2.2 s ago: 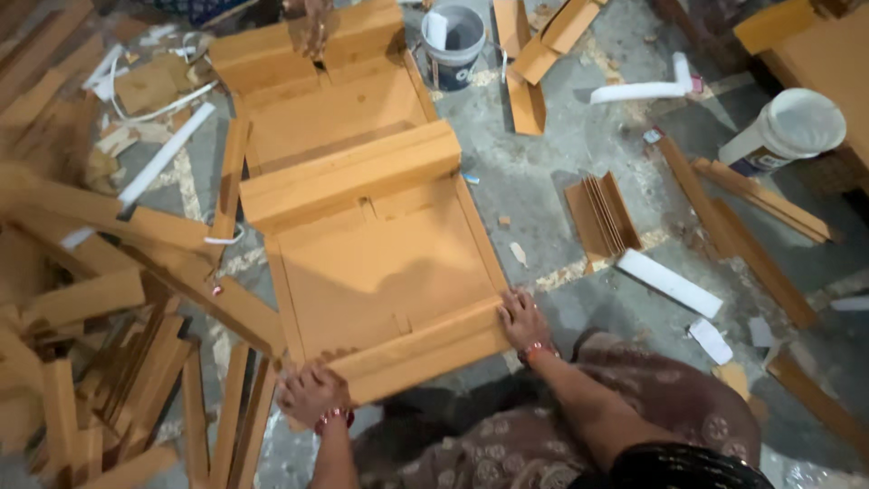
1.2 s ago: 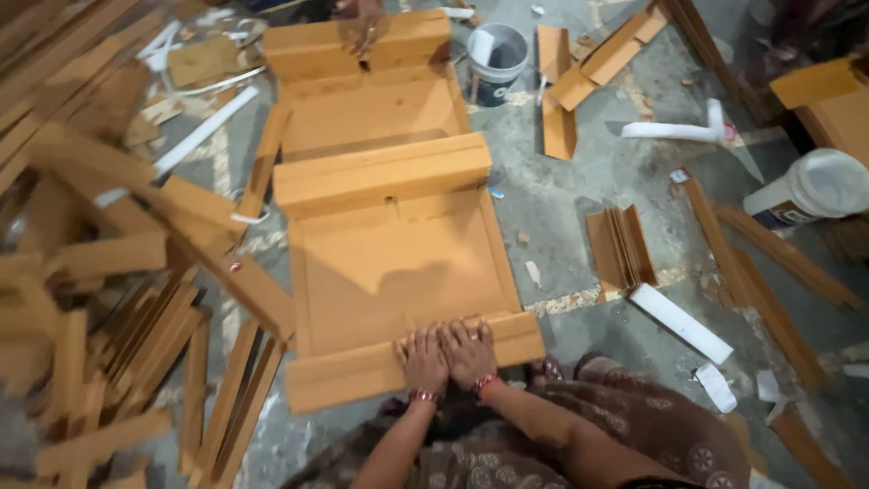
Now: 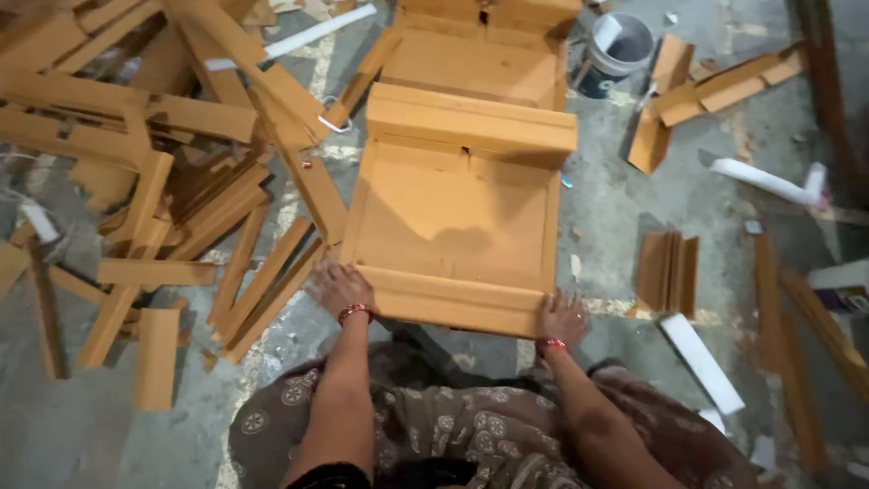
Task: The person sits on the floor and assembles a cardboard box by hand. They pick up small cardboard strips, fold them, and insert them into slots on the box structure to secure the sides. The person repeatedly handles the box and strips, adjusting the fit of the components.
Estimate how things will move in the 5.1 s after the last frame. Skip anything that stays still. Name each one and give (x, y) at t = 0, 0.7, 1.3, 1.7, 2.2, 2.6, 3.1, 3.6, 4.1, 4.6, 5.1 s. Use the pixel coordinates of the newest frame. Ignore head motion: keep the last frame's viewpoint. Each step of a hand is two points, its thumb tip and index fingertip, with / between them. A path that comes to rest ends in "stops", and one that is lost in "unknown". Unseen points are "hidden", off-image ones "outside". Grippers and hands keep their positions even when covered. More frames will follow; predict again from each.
brown cardboard box with folded edges: (460, 198) (467, 199) (477, 194) (477, 194) (470, 207) (476, 201) (475, 198) (481, 194) (481, 200) (472, 206) (469, 209)
left hand: (352, 267)/(332, 258) (473, 310)/(472, 286) (357, 258)/(336, 257) (359, 262)/(341, 258) (450, 293)/(447, 290) (480, 302)/(479, 283) (450, 286)/(444, 287) (359, 263)/(350, 269) (393, 265)/(380, 257) (479, 308)/(476, 289) (467, 300)/(469, 282)
right hand: (549, 293)/(562, 283) (479, 308)/(482, 288) (565, 299)/(585, 290) (565, 299)/(581, 290) (498, 305)/(506, 286) (489, 303)/(492, 282) (509, 299)/(514, 282) (574, 294)/(586, 288) (567, 295)/(581, 284) (488, 309)/(491, 288) (488, 310)/(491, 293)

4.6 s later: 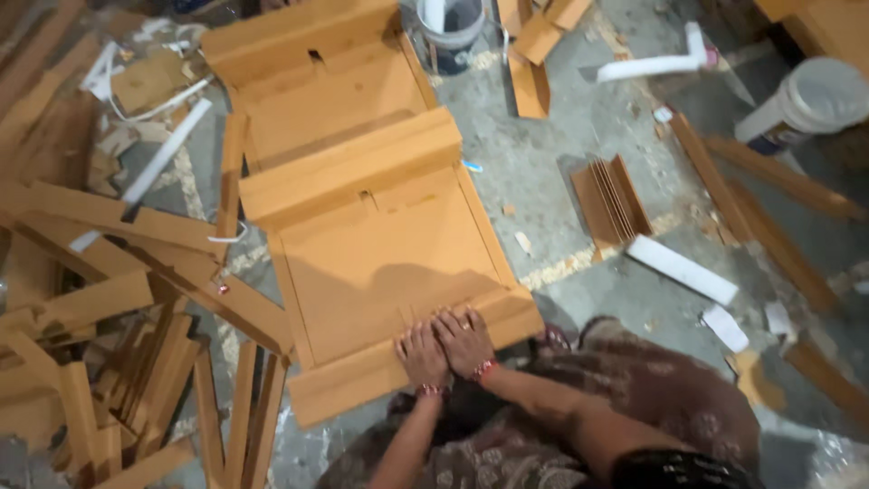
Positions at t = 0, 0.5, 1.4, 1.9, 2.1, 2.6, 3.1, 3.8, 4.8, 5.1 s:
brown cardboard box with folded edges: (382, 246) (381, 250) (380, 238) (376, 243) (371, 243) (377, 254) (369, 250) (386, 247) (391, 229) (396, 232)
left hand: (437, 338)/(426, 320) (423, 337)/(416, 319) (297, 353)/(285, 358) (424, 335)/(416, 318) (421, 335)/(411, 318) (379, 344)/(363, 339) (276, 373)/(281, 383) (420, 338)/(413, 333) (327, 358)/(327, 370) (331, 374)/(335, 385)
right hand: (443, 339)/(436, 317) (447, 335)/(444, 316) (507, 284)/(520, 273) (434, 341)/(426, 319) (428, 338)/(421, 318) (458, 323)/(460, 302) (495, 296)/(505, 283) (458, 332)/(455, 309) (519, 270)/(529, 254) (525, 273)/(527, 273)

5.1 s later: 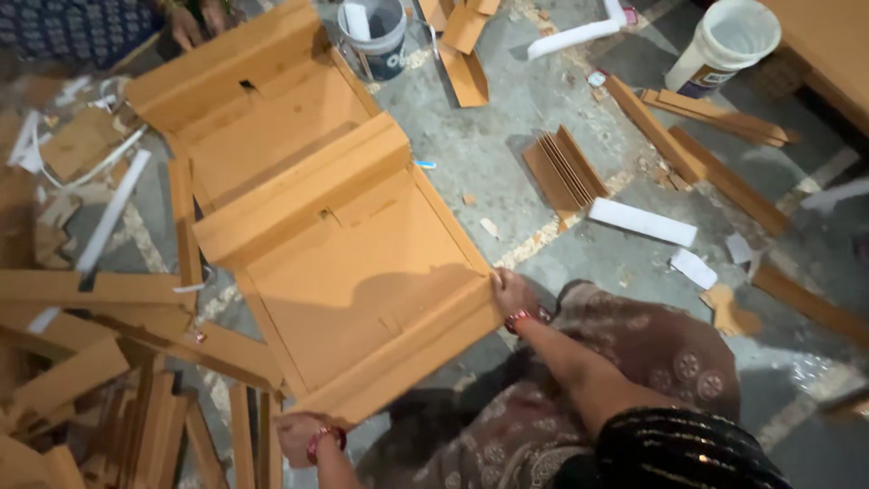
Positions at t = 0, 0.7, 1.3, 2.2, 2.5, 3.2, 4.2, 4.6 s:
brown cardboard box with folded edges: (353, 259) (358, 270) (366, 263) (360, 256) (356, 261) (349, 264) (347, 264) (348, 281)
left hand: (314, 421)/(320, 431) (387, 351)/(384, 354) (433, 333)/(422, 320) (313, 401)/(315, 406) (320, 396)/(326, 401) (425, 339)/(414, 324) (291, 406)/(284, 409) (348, 380)/(341, 378)
right hand: (493, 275)/(497, 273) (457, 319)/(453, 296) (439, 339)/(431, 320) (495, 276)/(500, 265) (490, 277)/(496, 262) (427, 338)/(421, 321) (486, 286)/(491, 274) (476, 304)/(479, 286)

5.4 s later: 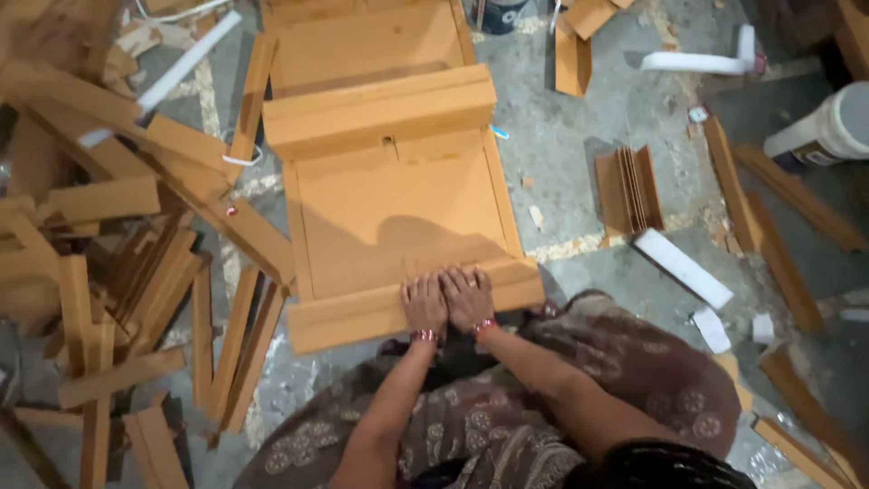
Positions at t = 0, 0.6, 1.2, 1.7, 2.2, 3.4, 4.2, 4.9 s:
brown cardboard box with folded edges: (396, 192) (395, 192) (397, 194) (399, 188) (401, 195) (393, 213) (398, 201) (395, 190)
left hand: (440, 293)/(434, 276) (281, 307)/(291, 320) (288, 308)/(276, 312) (440, 288)/(434, 270) (444, 290)/(440, 273) (375, 299)/(373, 298) (423, 291)/(416, 277) (293, 297)/(293, 309)
right hand: (449, 295)/(444, 275) (518, 260)/(529, 247) (519, 260)/(531, 249) (448, 288)/(445, 270) (449, 290)/(446, 272) (466, 287)/(466, 274) (432, 299)/(427, 280) (513, 253)/(517, 249)

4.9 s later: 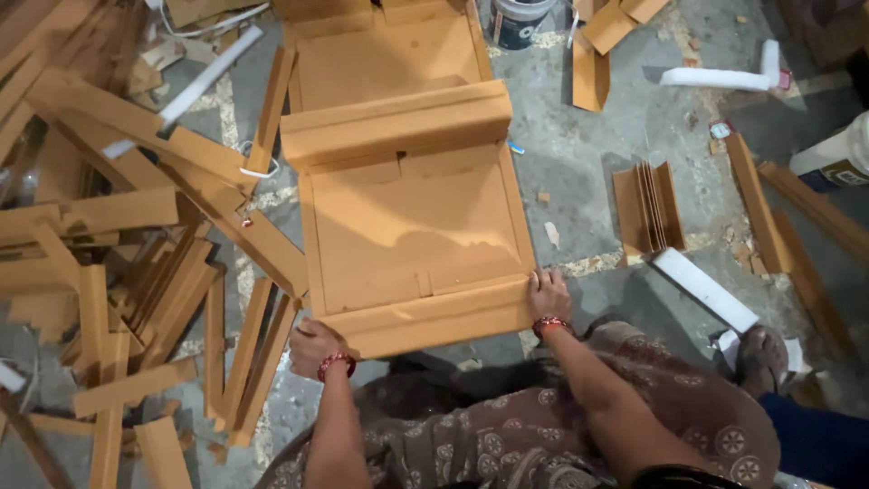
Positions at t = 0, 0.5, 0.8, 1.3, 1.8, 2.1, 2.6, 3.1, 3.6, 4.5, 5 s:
brown cardboard box with folded edges: (410, 208) (405, 231) (403, 221) (405, 215) (406, 220) (408, 203) (406, 245) (418, 247) (424, 248) (417, 305) (417, 305)
left hand: (303, 319)/(302, 331) (358, 319)/(340, 310) (438, 316)/(431, 298) (441, 314)/(434, 295) (298, 319)/(279, 331) (300, 313)/(293, 319) (344, 328)/(326, 320) (457, 346)/(457, 319) (444, 323)/(440, 318) (421, 275)/(465, 259) (473, 305)/(487, 284)
right hand: (533, 275)/(537, 270) (502, 294)/(505, 278) (444, 322)/(441, 300) (445, 316)/(444, 296) (530, 284)/(537, 268) (531, 275)/(536, 264) (514, 299)/(518, 281) (482, 334)/(475, 313) (477, 314)/(481, 304) (491, 275)/(489, 265) (505, 290)/(509, 290)

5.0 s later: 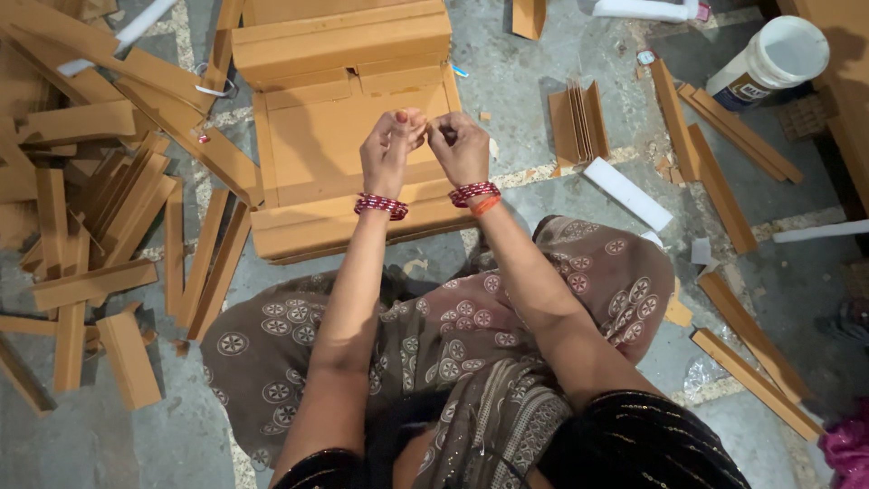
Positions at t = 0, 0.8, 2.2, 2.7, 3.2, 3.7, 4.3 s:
left hand: (400, 117)/(417, 116) (402, 116)/(422, 117) (406, 126)/(408, 122) (415, 129)/(411, 127) (413, 131)/(407, 127) (411, 128)/(408, 124) (410, 133)/(403, 130)
right hand: (434, 126)/(438, 127) (441, 120)/(439, 125) (427, 127)/(427, 123) (425, 134)/(425, 128) (423, 140)/(420, 133) stops

